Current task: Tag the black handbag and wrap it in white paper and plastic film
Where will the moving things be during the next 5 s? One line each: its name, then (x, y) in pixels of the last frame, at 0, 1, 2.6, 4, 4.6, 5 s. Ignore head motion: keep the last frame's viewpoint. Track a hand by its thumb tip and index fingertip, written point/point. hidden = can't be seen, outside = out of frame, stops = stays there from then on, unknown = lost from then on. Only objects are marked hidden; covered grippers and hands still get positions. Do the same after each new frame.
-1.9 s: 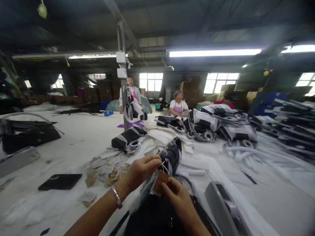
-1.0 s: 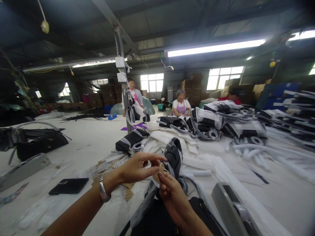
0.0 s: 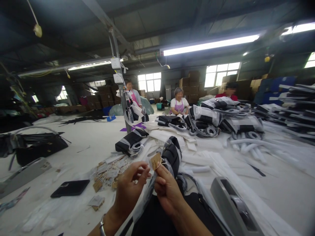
small black handbag with white padding: (171, 155) (171, 155) (165, 159) (152, 174) (153, 176) (153, 178)
brown hang tag with string: (156, 162) (159, 172) (172, 194) hidden hidden hidden
long translucent plastic film strip: hidden hidden (145, 154) (144, 185) (145, 186) (146, 188)
left hand: (149, 171)/(148, 163) (144, 148)/(153, 150) (149, 128)/(149, 127) (136, 149)/(135, 151) (139, 153)/(139, 151) (137, 155)/(139, 152)
right hand: (159, 165)/(158, 167) (154, 167)/(155, 155) (188, 153)/(183, 146) (165, 202)/(165, 206) unknown

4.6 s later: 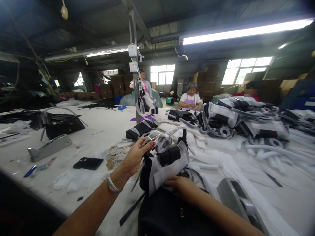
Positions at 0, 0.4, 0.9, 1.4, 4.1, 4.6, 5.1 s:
small black handbag with white padding: (165, 165) (165, 167) (173, 158) (169, 166) (179, 189) (179, 189) (175, 187)
brown hang tag with string: hidden hidden hidden hidden outside (136, 235) (126, 207)
long translucent plastic film strip: (156, 172) (156, 174) (158, 181) (162, 181) (160, 185) stops
left hand: (154, 142)/(153, 140) (152, 143)/(153, 140) (159, 152)/(160, 152) (163, 156)/(166, 155) outside outside/(132, 235) (125, 204)/(127, 202)

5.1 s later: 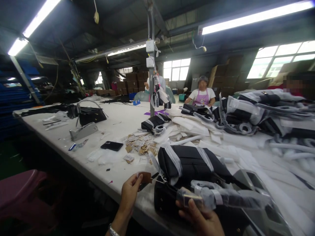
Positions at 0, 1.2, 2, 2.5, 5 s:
small black handbag with white padding: (188, 164) (177, 149) (173, 143) (161, 125) (138, 172)
long translucent plastic film strip: (173, 161) (173, 157) (170, 149) (163, 161) (151, 178)
left hand: (145, 174)/(145, 175) (167, 143)/(162, 136) (162, 135)/(158, 130) (145, 116)/(143, 113) (120, 167)/(123, 169)
right hand: (191, 194)/(182, 192) (199, 138)/(199, 135) (192, 130)/(193, 132) (183, 110)/(189, 116) (157, 183)/(156, 185)

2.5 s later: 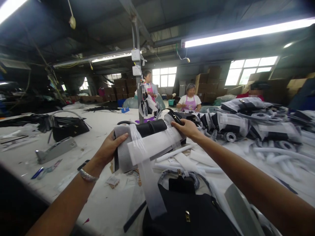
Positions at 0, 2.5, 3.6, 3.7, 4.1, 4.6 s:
small black handbag with white padding: (149, 141) (123, 202) (121, 199) stops
long translucent plastic film strip: (152, 187) (139, 208) (134, 228) outside outside outside
left hand: (128, 134)/(127, 129) (99, 200)/(104, 200) (120, 233)/(130, 202) (115, 230)/(129, 205) (111, 232)/(129, 205) outside/(127, 208)
right hand: (171, 123)/(178, 128) (145, 216)/(145, 217) (141, 228)/outside (149, 209)/(147, 215) (140, 210)/(139, 208) (134, 216)/(133, 214)

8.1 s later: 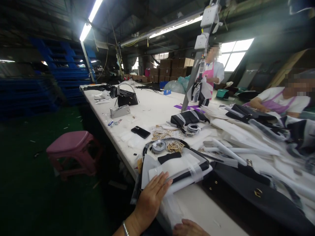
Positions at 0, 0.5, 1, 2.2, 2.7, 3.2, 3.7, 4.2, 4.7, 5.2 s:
long translucent plastic film strip: hidden (174, 214) (178, 217) (180, 212) stops
small scrap of plastic film: hidden hidden hidden hidden hidden (179, 119) (182, 133) stops
left hand: (159, 190)/(172, 182) (159, 192)/(170, 182) (157, 195)/(171, 184) (161, 193)/(172, 183) (158, 193)/(172, 183) (159, 193)/(172, 184) (157, 193)/(169, 180) (155, 195)/(166, 176) (155, 197)/(160, 177) (158, 189)/(163, 181)

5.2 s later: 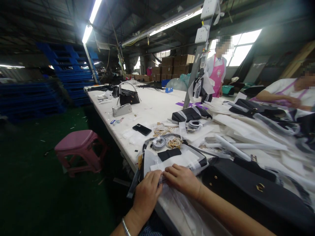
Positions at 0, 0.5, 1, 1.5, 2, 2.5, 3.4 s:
long translucent plastic film strip: (180, 206) (180, 206) (180, 206) (180, 206) (171, 203) (166, 197) (164, 176)
left hand: (158, 183)/(163, 175) (159, 185)/(163, 176) (159, 181)/(164, 177) (161, 181)/(165, 177) (160, 181)/(165, 177) (160, 181)/(165, 178) (155, 187)/(161, 181)
right hand: (166, 179)/(164, 175) (165, 178)/(166, 177) (191, 202)/(180, 196) (194, 219)/(181, 211) outside/(172, 226) (175, 220)/(166, 213) (157, 166)/(157, 164)

